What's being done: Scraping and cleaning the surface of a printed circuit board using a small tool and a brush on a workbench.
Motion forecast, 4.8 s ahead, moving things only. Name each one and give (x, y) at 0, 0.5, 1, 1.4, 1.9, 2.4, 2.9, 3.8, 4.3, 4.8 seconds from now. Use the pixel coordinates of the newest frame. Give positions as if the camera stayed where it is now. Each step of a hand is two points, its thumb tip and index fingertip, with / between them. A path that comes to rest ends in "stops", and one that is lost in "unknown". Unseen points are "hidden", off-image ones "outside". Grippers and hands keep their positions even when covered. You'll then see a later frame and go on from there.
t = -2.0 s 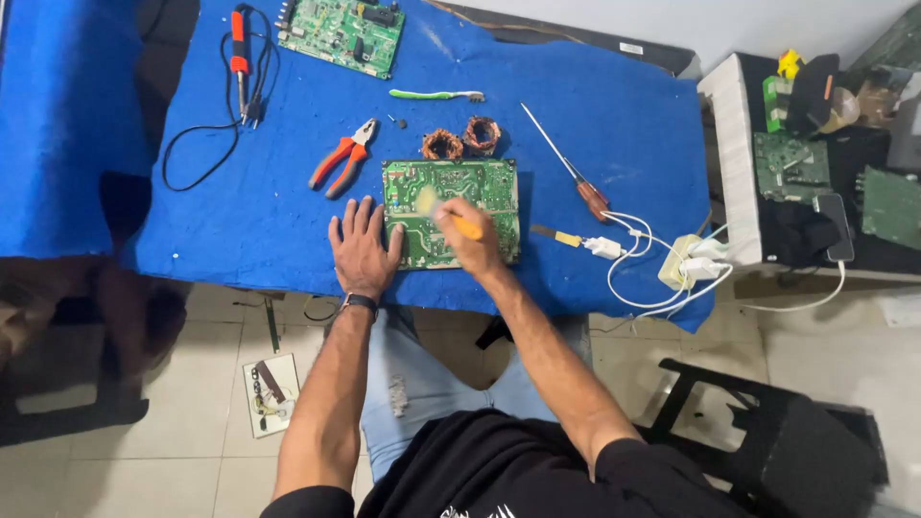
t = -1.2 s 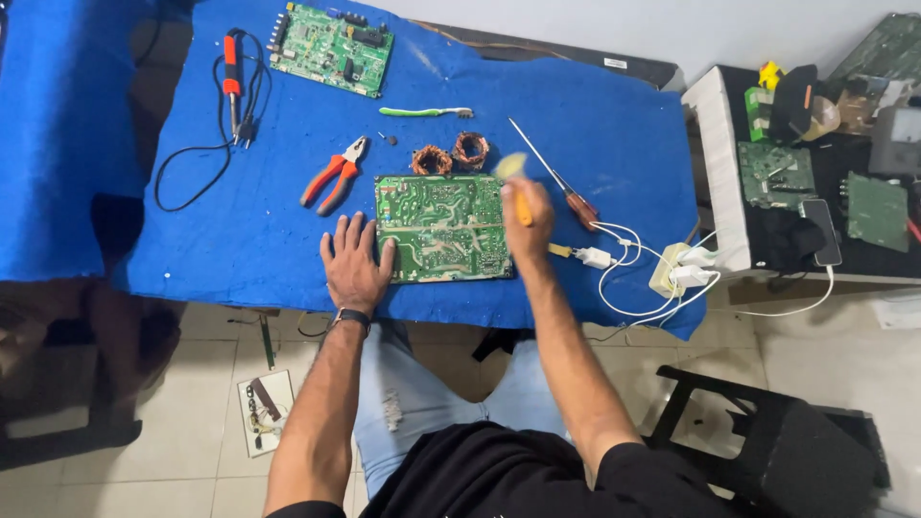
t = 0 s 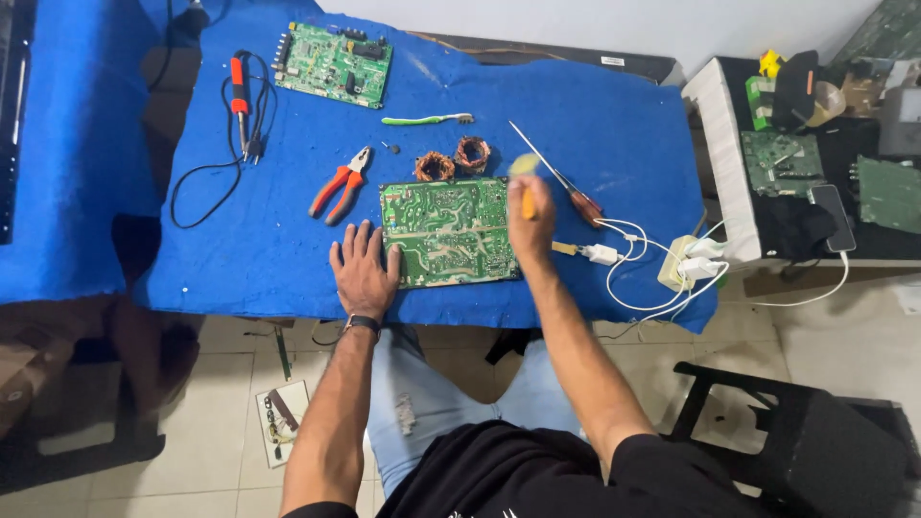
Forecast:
small brush with orange handle: (527, 193) (515, 235) (471, 273) (615, 214) (548, 235) (534, 244) stops
scraper blade with yellow handle: (561, 248) (561, 248) (561, 248) (561, 248) (561, 248) (569, 243) (563, 246) (591, 251) (553, 269) (524, 273)
right hand: (512, 181)/(512, 179) (493, 232)/(495, 233) (462, 282)/(455, 274) (595, 216)/(601, 202) (569, 263)/(572, 255) (570, 250)/(574, 236) (559, 255)/(564, 243) (589, 259)/(598, 251) (536, 260)/(534, 258) (504, 270)/(509, 268)

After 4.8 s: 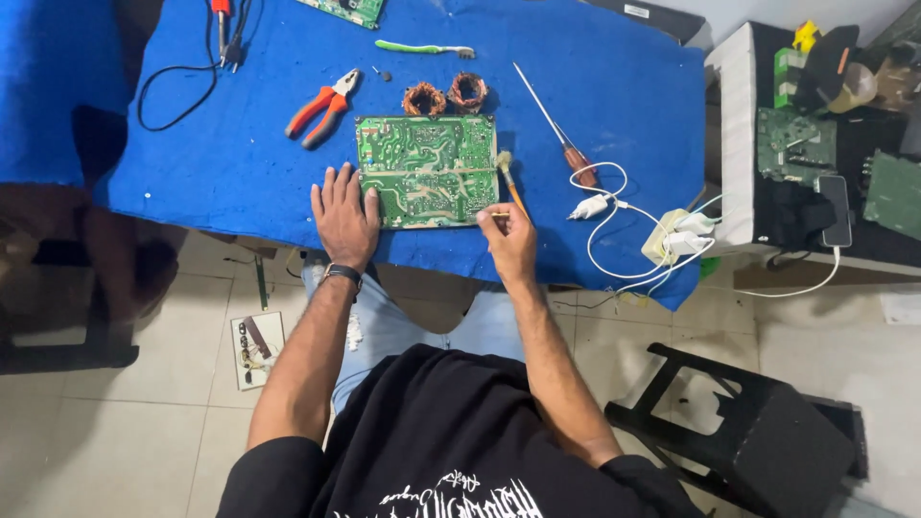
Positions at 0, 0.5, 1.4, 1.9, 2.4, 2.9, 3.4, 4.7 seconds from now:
right hand: (479, 214)/(484, 213) (497, 222)/(499, 205) (474, 222)/(476, 220) stops

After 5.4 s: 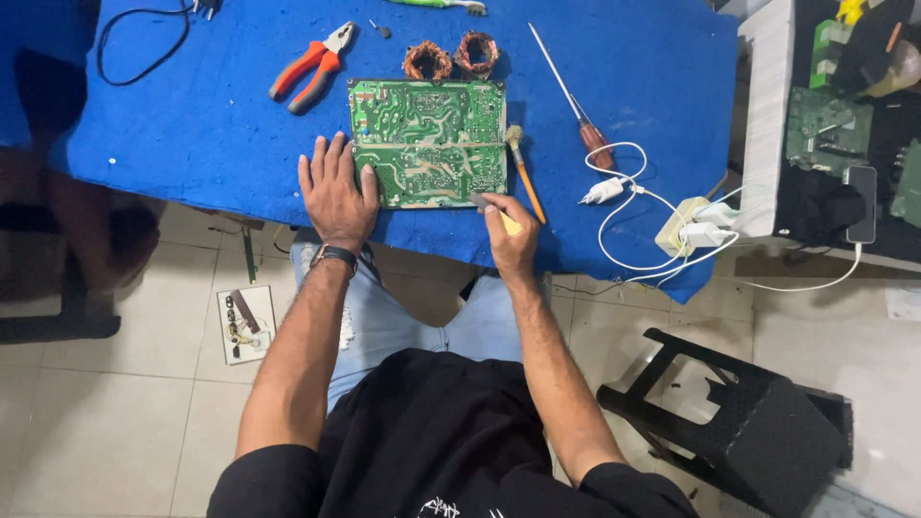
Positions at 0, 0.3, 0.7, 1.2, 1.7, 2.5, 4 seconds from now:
scraper blade with yellow handle: (499, 214) (495, 218) (499, 219) (501, 214) (494, 218) (493, 195) (491, 196)
right hand: (488, 207)/(479, 196) (482, 211)/(474, 200) (484, 212)/(477, 201) (487, 210)/(482, 198) (481, 212)/(474, 204) (484, 189)/(478, 173) (484, 188)/(478, 177)

